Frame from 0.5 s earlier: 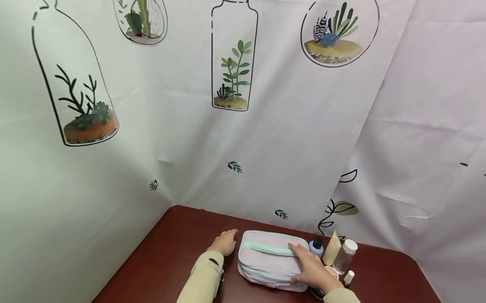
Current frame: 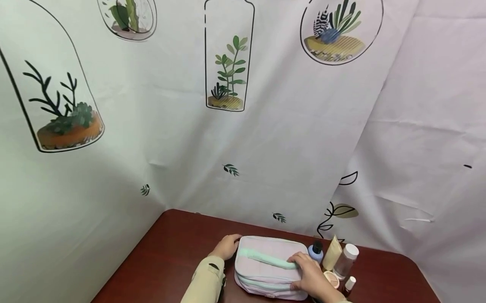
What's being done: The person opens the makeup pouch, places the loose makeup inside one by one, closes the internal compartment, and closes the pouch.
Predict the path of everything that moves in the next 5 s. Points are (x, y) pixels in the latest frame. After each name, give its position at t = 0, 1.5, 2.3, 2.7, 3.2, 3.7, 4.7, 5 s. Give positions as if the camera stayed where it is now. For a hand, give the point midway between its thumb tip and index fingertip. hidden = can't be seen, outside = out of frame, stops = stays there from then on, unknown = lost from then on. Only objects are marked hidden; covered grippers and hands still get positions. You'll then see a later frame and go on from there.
left hand: (238, 244) (229, 258) (253, 292) (247, 292) (244, 279) outside outside (260, 301)
right hand: (286, 281) (281, 275) (272, 275) (293, 287) outside (273, 296) (284, 286) (275, 281)

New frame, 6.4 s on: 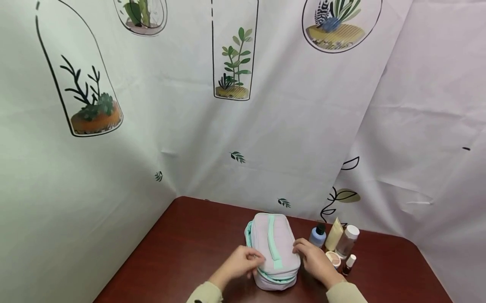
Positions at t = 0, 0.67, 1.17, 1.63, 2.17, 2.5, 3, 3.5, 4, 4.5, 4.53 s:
lilac makeup pouch with mint lining: (273, 251) (272, 253) (275, 256) (271, 260) (273, 261) (273, 260) (274, 260) (275, 259) (276, 258) (271, 258) (272, 258)
dark red nail polish with white cap: (349, 265) (349, 265) (349, 265) (349, 265) (349, 265) (349, 265) (349, 265) (325, 250) (299, 234) (271, 234) (271, 234)
left hand: (261, 266) (255, 269) (237, 245) (240, 232) (242, 222) (242, 226) stops
right hand: (294, 258) (302, 264) (305, 265) (303, 252) (304, 238) (305, 240) (347, 255) unknown

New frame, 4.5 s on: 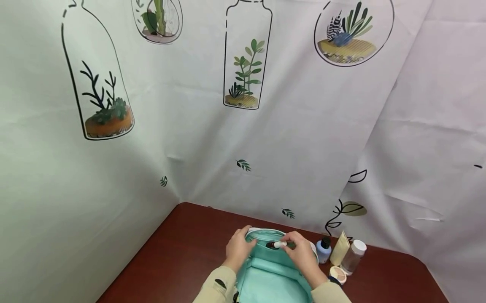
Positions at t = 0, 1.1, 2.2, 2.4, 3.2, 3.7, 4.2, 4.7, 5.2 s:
dark red nail polish with white cap: (276, 245) (254, 244) hidden hidden (255, 243) (255, 243) hidden hidden hidden
round navy compact: (332, 288) (332, 288) (332, 288) (331, 289) (326, 269) (277, 245) (274, 248) (271, 254) (274, 254)
right hand: (277, 247) (254, 248) (328, 289) (326, 291) (326, 266) (279, 249) (273, 252) (278, 258) (337, 272)

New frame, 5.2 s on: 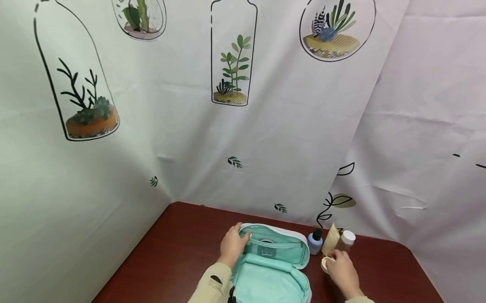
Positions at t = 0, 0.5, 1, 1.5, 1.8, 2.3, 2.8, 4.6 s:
small round cream blush compact: (328, 265) (330, 265) (328, 264) (296, 237) (278, 238) hidden hidden (293, 250)
right hand: (328, 262) (330, 271) (331, 264) (295, 240) (274, 244) (280, 250) (280, 255) unknown

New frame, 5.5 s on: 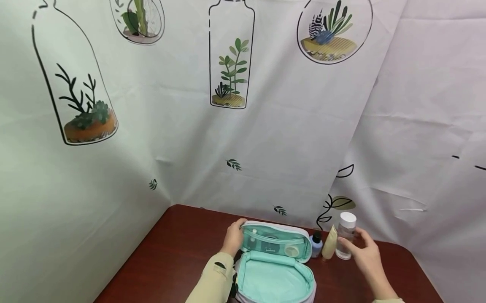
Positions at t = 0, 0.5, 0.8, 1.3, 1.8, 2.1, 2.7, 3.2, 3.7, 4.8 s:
clear bottle with white cap: (345, 236) (291, 245) (274, 254) (269, 263) stops
pale yellow cosmetic tube: (330, 243) (330, 243) (330, 243) (330, 243) (330, 243) (330, 243) (330, 243) (330, 244) hidden (262, 278)
right hand: (344, 236) (288, 247) (271, 263) (266, 270) (263, 270) (263, 265) (342, 236) (330, 251) unknown

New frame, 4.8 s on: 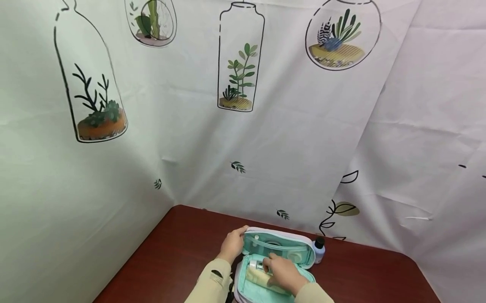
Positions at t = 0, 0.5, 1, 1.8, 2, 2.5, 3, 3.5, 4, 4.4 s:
pale yellow cosmetic tube: (267, 280) (266, 267) stops
light blue bottle with black cap: (319, 249) (319, 249) (322, 248) (328, 246) (308, 255) (265, 279) (263, 285) (264, 290) stops
right hand: (265, 285) (321, 235) unknown

